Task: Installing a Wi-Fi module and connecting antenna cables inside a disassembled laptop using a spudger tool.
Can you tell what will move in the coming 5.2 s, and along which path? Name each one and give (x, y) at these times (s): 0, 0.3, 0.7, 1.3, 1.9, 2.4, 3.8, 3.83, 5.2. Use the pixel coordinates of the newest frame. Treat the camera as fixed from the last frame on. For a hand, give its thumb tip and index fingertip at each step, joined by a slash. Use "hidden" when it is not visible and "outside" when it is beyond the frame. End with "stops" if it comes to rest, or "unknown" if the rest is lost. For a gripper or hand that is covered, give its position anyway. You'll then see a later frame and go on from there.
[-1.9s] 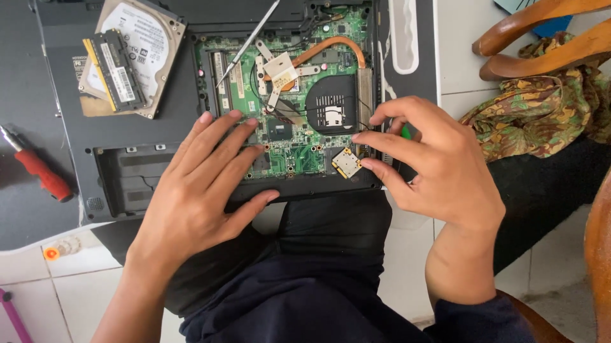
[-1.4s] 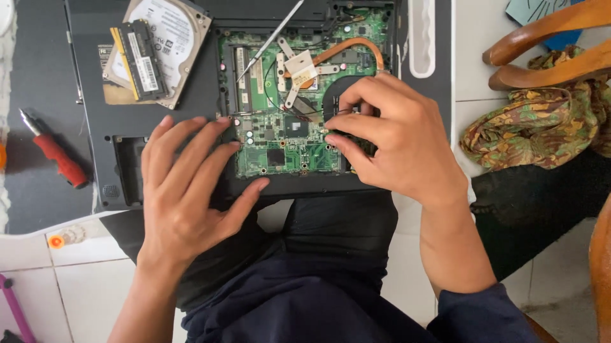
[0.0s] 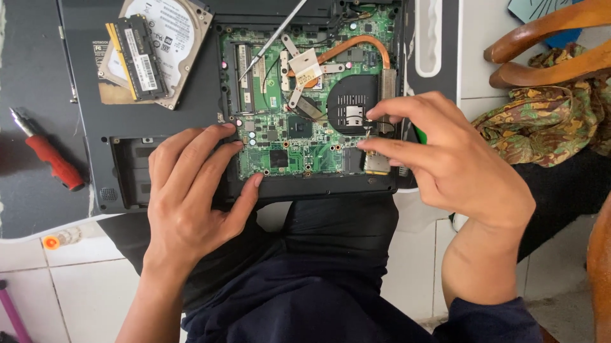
small Wi-Fi card: (377, 163) (364, 162) stops
thin black antenna cable: (368, 124) (373, 125) (379, 122) (378, 122) (376, 125) (377, 126) (373, 134) (373, 134) (387, 152)
left hand: (256, 173)/(240, 146) (274, 170)/(259, 145) (328, 154)/(338, 114) (344, 169)/(355, 122) (342, 176)/(354, 130) (341, 181)/(349, 145) (339, 204)/(347, 155) (339, 205)/(347, 155) (343, 202)/(350, 151)
right hand: (405, 156)/(363, 149) (376, 166)/(371, 146) (374, 171)/(377, 146) (371, 163)/(379, 143) (370, 165)/(379, 145) (372, 164)/(378, 146) (377, 161)/(373, 147) (376, 161)/(372, 147) (380, 172)/(381, 161)

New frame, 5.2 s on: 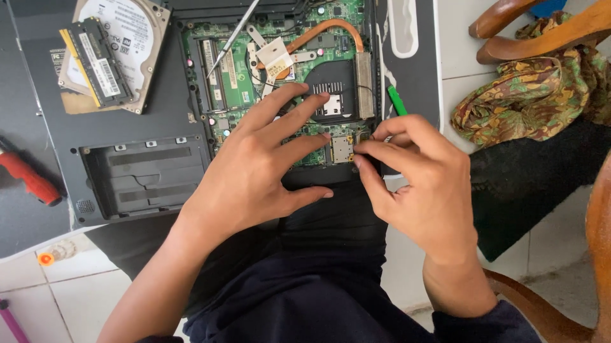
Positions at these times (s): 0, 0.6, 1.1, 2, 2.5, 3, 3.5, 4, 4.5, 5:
thin black antenna cable: (365, 139) (366, 140) (365, 141) (364, 144) (361, 142) (330, 131) (336, 133) (356, 152) (348, 155) (347, 158)
left hand: (325, 195)/(327, 142) (325, 196)/(326, 144) (325, 196)/(326, 142) (327, 197)/(326, 145) (336, 192)/(328, 143) (341, 165)/(333, 142) (342, 163)/(337, 142) (336, 172)/(333, 145) (332, 195)/(322, 149) (334, 195)/(323, 147)
right hand: (361, 161)/(359, 150) (355, 162)/(357, 147) (354, 162)/(355, 148) (350, 164)/(354, 150) (361, 172)/(359, 151) (381, 159)/(381, 146) (370, 159)/(369, 141) (360, 161)/(362, 150) (354, 166)/(350, 151) (363, 168)/(364, 150)

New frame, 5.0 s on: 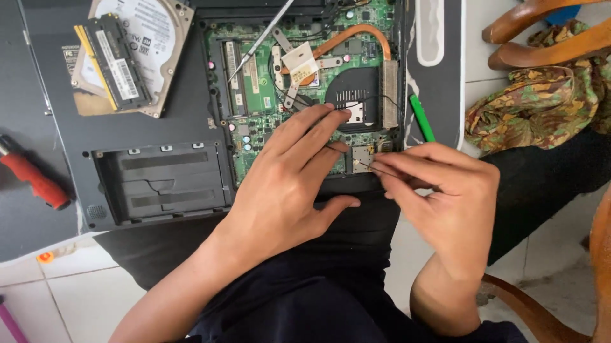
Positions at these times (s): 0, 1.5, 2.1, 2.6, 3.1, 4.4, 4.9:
thin black antenna cable: (366, 165) (368, 165) (373, 169) (376, 190) (391, 167) (368, 170) (369, 174)
left hand: (352, 202)/(344, 153) (344, 178)/(342, 156) (338, 196)/(337, 168) (335, 196)/(334, 178) (343, 174)/(341, 150) (355, 201)/(354, 150) (354, 179)/(347, 157)
right hand: (382, 176)/(385, 157) (379, 174)/(378, 158) (371, 173)/(369, 156) (372, 175)/(370, 157) (371, 173)/(370, 158) stops

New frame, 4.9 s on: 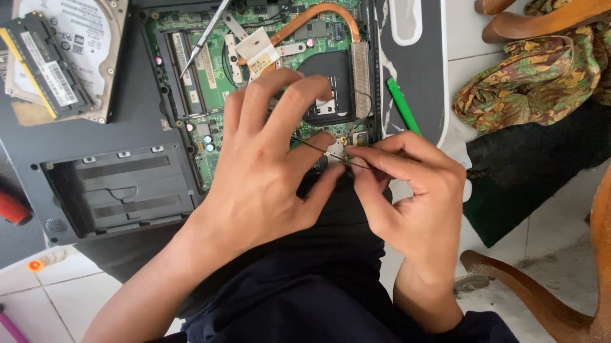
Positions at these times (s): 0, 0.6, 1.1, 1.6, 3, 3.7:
thin black antenna cable: (351, 163) (375, 139) (359, 130) (354, 135) (354, 139) (356, 128)
left hand: (334, 169)/(324, 145) (330, 165)/(320, 147) (331, 162)/(319, 146) (333, 162)/(325, 144) (331, 148)/(327, 140) (331, 141)/(329, 126)
right hand: (357, 172)/(352, 150) (374, 158)/(379, 144) (362, 151)/(365, 134) (364, 152)/(362, 139) (357, 155)/(364, 146) (359, 153)/(358, 131)

